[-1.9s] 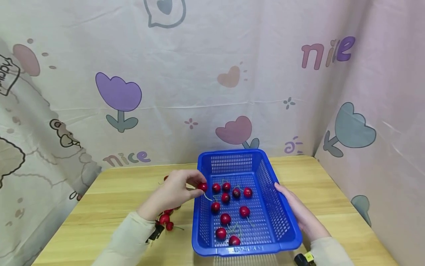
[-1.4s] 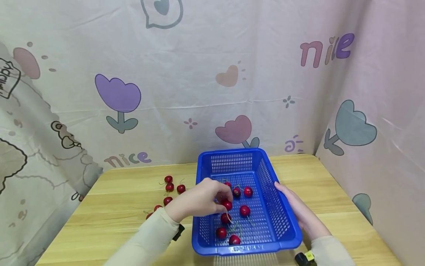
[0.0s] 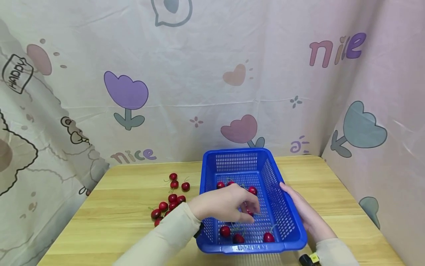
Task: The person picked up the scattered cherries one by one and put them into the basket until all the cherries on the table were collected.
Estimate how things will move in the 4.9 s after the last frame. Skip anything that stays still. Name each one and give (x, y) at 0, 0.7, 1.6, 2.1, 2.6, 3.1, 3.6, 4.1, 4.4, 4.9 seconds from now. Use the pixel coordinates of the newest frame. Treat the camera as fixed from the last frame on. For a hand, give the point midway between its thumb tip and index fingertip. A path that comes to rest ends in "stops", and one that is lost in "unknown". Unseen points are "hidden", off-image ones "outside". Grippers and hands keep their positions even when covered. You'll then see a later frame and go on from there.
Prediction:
red cherry: (173, 177) (173, 177) (173, 177) (173, 177) (173, 175) (173, 175) (175, 170) (192, 164) (202, 166) (225, 175)
left hand: (253, 222) (212, 181) (170, 174) (166, 177) (167, 178) (169, 180) (172, 176) (190, 168) (202, 170) (225, 180)

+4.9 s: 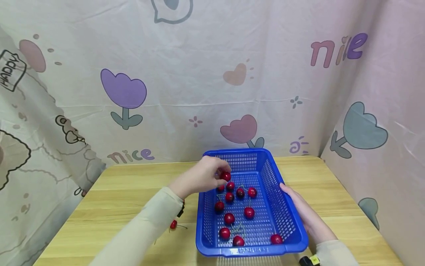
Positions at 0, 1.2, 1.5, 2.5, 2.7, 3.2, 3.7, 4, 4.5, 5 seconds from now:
red cherry: (226, 176) (241, 215) stops
left hand: (225, 181) (237, 199) (225, 188) (179, 174) (173, 178) (171, 185) stops

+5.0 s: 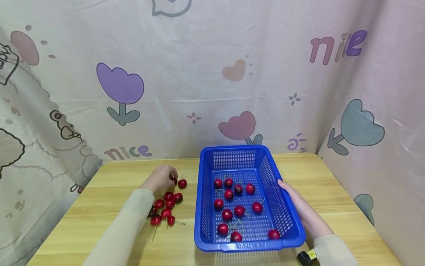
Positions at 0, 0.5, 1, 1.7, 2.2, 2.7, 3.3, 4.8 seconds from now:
red cherry: (174, 181) (174, 180) (179, 169) (201, 167) (223, 179) (241, 196) (267, 221) (267, 221)
left hand: (170, 184) (170, 184) (176, 172) (200, 170) (221, 184) (242, 203) (246, 208) (155, 206)

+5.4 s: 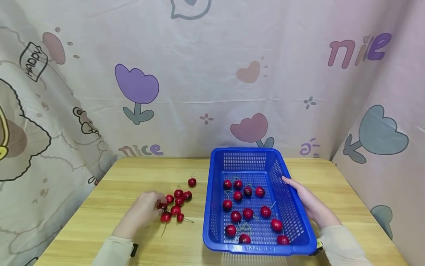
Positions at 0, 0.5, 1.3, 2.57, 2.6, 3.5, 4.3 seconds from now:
dark red cherry: (161, 205) (160, 205) (156, 207) (169, 197) (171, 196) (246, 217) (254, 238)
left hand: (159, 212) (157, 210) (152, 213) (168, 203) (169, 202) (244, 225) (246, 220)

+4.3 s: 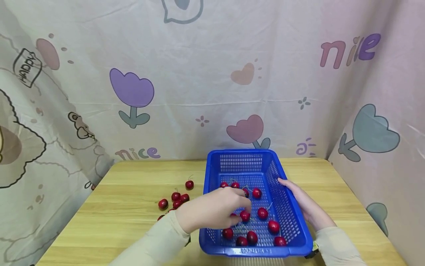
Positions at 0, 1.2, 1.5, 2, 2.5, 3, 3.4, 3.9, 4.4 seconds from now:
red cherry: (189, 185) (189, 185) (189, 185) (190, 184) (189, 182) (188, 177) (190, 172) (195, 168) (210, 169)
left hand: (242, 221) (187, 182) (186, 183) (189, 186) (187, 186) (186, 181) (188, 176) (195, 172) (210, 174)

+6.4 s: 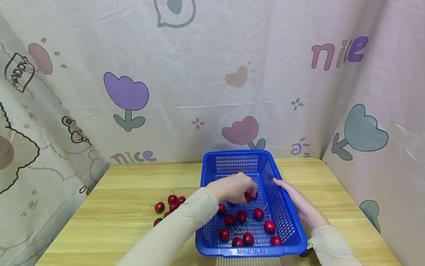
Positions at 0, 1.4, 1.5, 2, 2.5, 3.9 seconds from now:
left hand: (249, 203) (220, 183) (214, 181) (182, 183) (160, 199) (157, 210)

